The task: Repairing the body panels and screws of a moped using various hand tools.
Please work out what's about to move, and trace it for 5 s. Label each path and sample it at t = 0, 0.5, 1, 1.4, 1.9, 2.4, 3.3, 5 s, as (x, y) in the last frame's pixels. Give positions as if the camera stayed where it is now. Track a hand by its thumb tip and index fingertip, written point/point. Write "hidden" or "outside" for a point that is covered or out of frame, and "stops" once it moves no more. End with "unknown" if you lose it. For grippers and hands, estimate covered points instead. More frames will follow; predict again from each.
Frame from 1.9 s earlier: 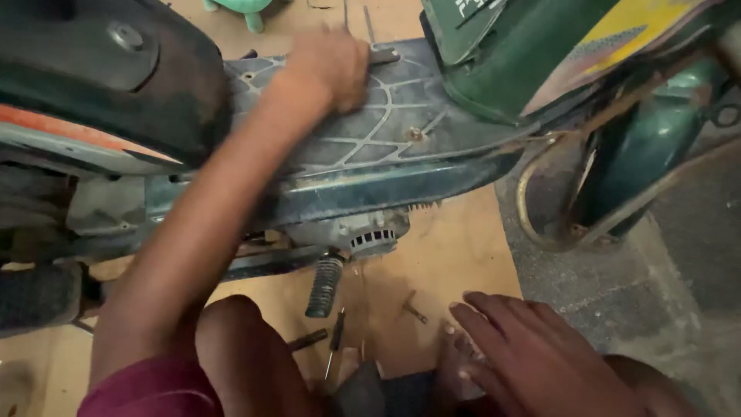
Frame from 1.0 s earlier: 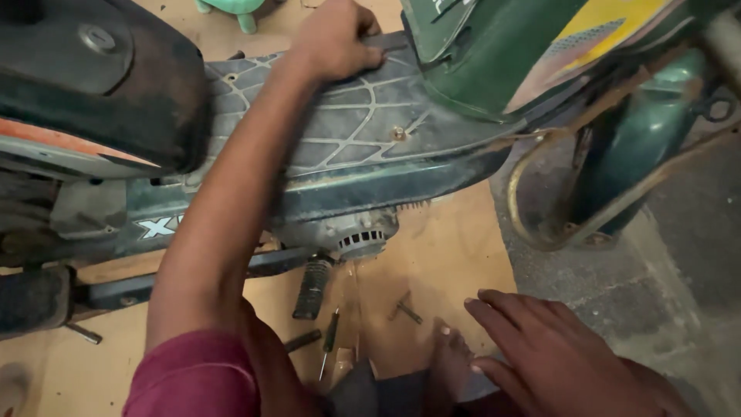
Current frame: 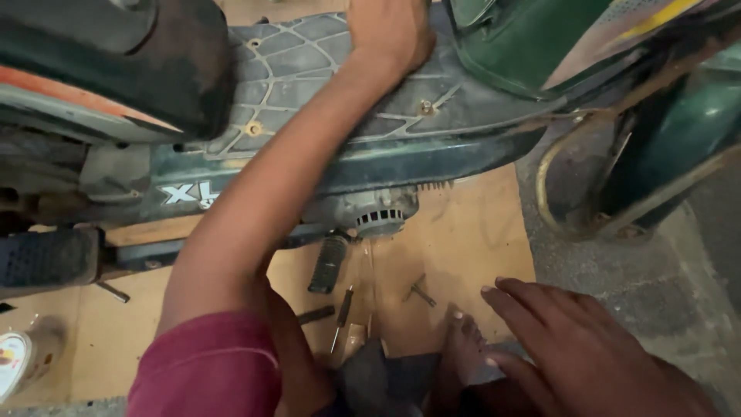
flat metal blade tool: (420, 11) (427, 12) (380, 22) (389, 22) (406, 48) (402, 13) (390, 27) (389, 33)
small metal screw: hidden hidden (403, 24) (415, 27) (415, 26) (415, 26) (412, 35) (394, 41)
left hand: (421, 27)/(414, 12) (428, 11)/(415, 7) (379, 15)/(375, 16) (394, 11)/(396, 14) (398, 19)/(397, 18) (388, 19)/(402, 2) (386, 22)/(403, 13) (391, 26)/(404, 23)
right hand: (499, 361)/(495, 292) (501, 362)/(495, 296) (501, 358)/(495, 296) (507, 367)/(496, 304) (508, 358)/(502, 298) (516, 362)/(505, 303) (520, 384)/(511, 316) unknown

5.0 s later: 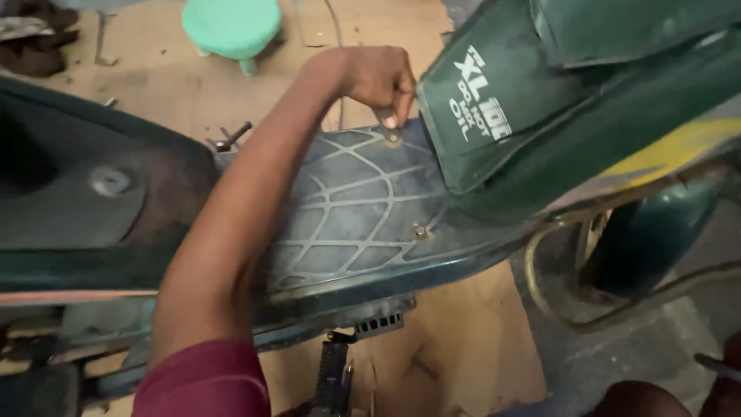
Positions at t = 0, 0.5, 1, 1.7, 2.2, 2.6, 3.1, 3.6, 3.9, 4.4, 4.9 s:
flat metal blade tool: (388, 130) (378, 133) hidden hidden (415, 246) (469, 248) (449, 237) (455, 238) (455, 237) (451, 240) (455, 245)
left hand: (390, 125)/(403, 121) (392, 136)/(387, 127) (419, 141)/(413, 156) (404, 144)/(392, 140) (401, 214)/(397, 212) (432, 263)/(421, 233) (434, 280)/(414, 231) (431, 290)/(427, 223) (425, 292)/(431, 227) (425, 291)/(436, 228) (426, 291)/(436, 230)

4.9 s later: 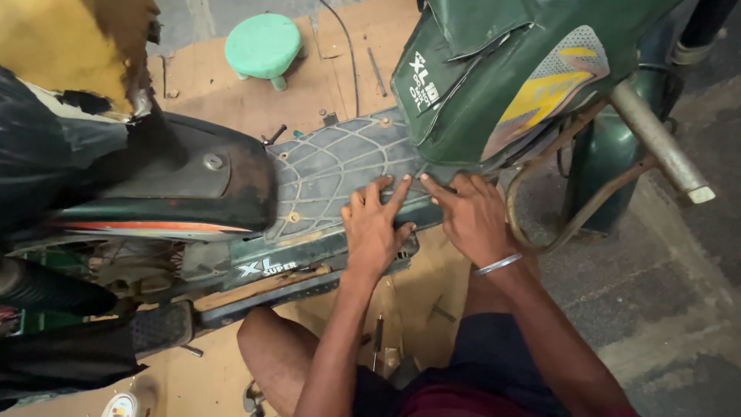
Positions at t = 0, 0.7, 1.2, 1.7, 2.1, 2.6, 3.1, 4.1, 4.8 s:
flat metal blade tool: (424, 188) (396, 199) (430, 191) (420, 184) (420, 181) (416, 183) (411, 193) (450, 223) (440, 234)
left hand: (410, 231)/(408, 178) (387, 207)/(410, 174) (393, 189)/(396, 177) (391, 191)/(397, 173) (390, 191)/(397, 174) (401, 194)/(396, 173) (397, 193)/(397, 174) (395, 178)/(389, 178) (389, 171)/(380, 165)
right hand: (441, 203)/(423, 180) (380, 215)/(407, 187) (439, 209)/(439, 192) (439, 192)/(430, 181) (444, 184)/(432, 177) (435, 192)/(426, 181) (417, 208)/(412, 190) (440, 242)/(449, 215) (434, 242)/(437, 233)

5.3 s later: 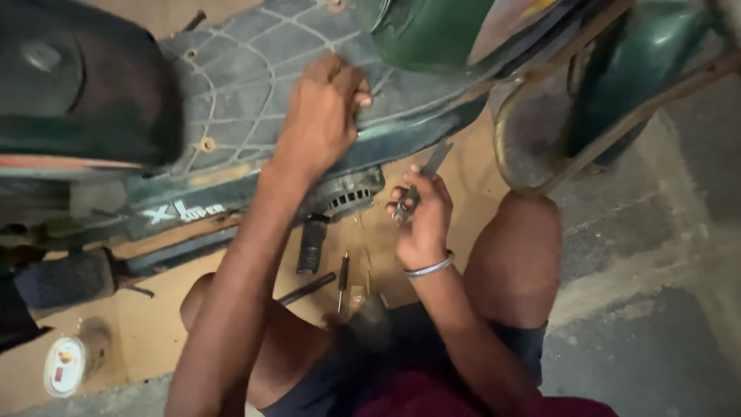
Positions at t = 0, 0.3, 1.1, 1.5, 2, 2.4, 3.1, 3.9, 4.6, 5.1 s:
flat metal blade tool: (424, 177) (416, 184) (427, 170) (440, 179) (439, 165) hidden hidden (428, 197) (415, 174) (346, 120)
left hand: (356, 95)/(357, 81) (349, 92)/(355, 83) (350, 120)/(346, 113) unknown
right hand: (416, 173)/(416, 174) (420, 143)/(424, 148) (418, 161)/(424, 167) (425, 164)/(428, 166) (450, 152)/(442, 160) (450, 155)/(440, 155) (449, 149)/(440, 150) (421, 192)/(411, 184) (397, 177)/(408, 159) (346, 132)/(340, 113)

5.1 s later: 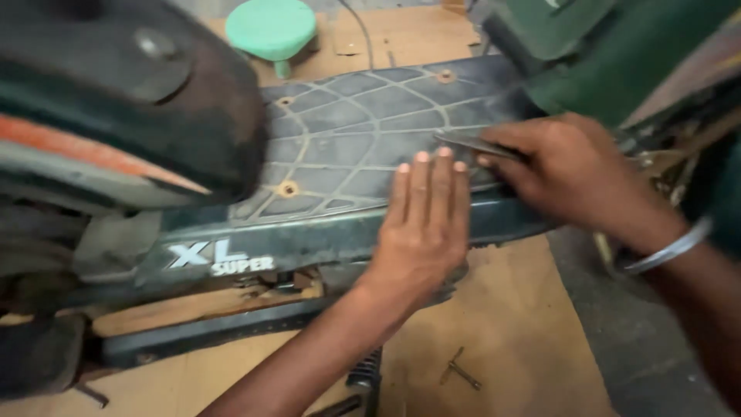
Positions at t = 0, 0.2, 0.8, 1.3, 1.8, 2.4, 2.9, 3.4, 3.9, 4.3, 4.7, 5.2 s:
flat metal blade tool: (489, 148) (480, 141) (467, 137) (473, 147) (469, 142) (470, 132) (463, 134) (466, 135) (470, 135) (458, 133) (451, 136) (533, 174)
left hand: (449, 208)/(449, 160) (447, 207)/(444, 161) (452, 203)/(443, 154) (454, 208)/(452, 159) (456, 213)/(453, 159) (460, 236)/(460, 162) (452, 232)/(467, 174) (454, 238)/(462, 176) (455, 239)/(462, 176) (456, 244)/(462, 169) (458, 244)/(465, 168) (475, 228)/(472, 155)
right hand: (486, 164)/(481, 141) (491, 156)/(481, 137) (484, 152)/(483, 137) (495, 151)/(477, 134) (497, 147)/(489, 138) (496, 149)/(492, 138) (482, 152)/(495, 144) unknown

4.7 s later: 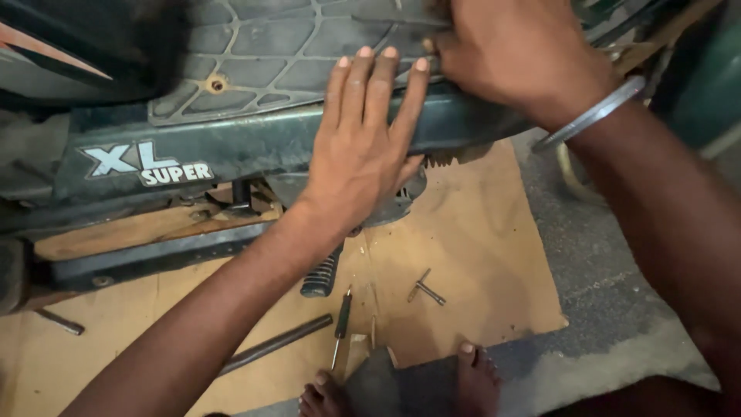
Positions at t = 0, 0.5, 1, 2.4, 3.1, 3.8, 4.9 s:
flat metal blade tool: (408, 21) (500, 64) (496, 53) (478, 62) (367, 79) hidden (505, 89)
left hand: (416, 159)/(420, 59) (432, 136)/(426, 39) (434, 134)/(452, 31) (437, 120)/(445, 27) (356, 100)/outside (400, 138)/(377, 30) (440, 57)/(428, 29)
right hand: (442, 49)/(451, 19) (514, 84)/(498, 41) (515, 75)/(490, 33) (464, 342)/(480, 338) (464, 337)/(477, 328) (467, 338)/(480, 327) (464, 350)/(481, 348)

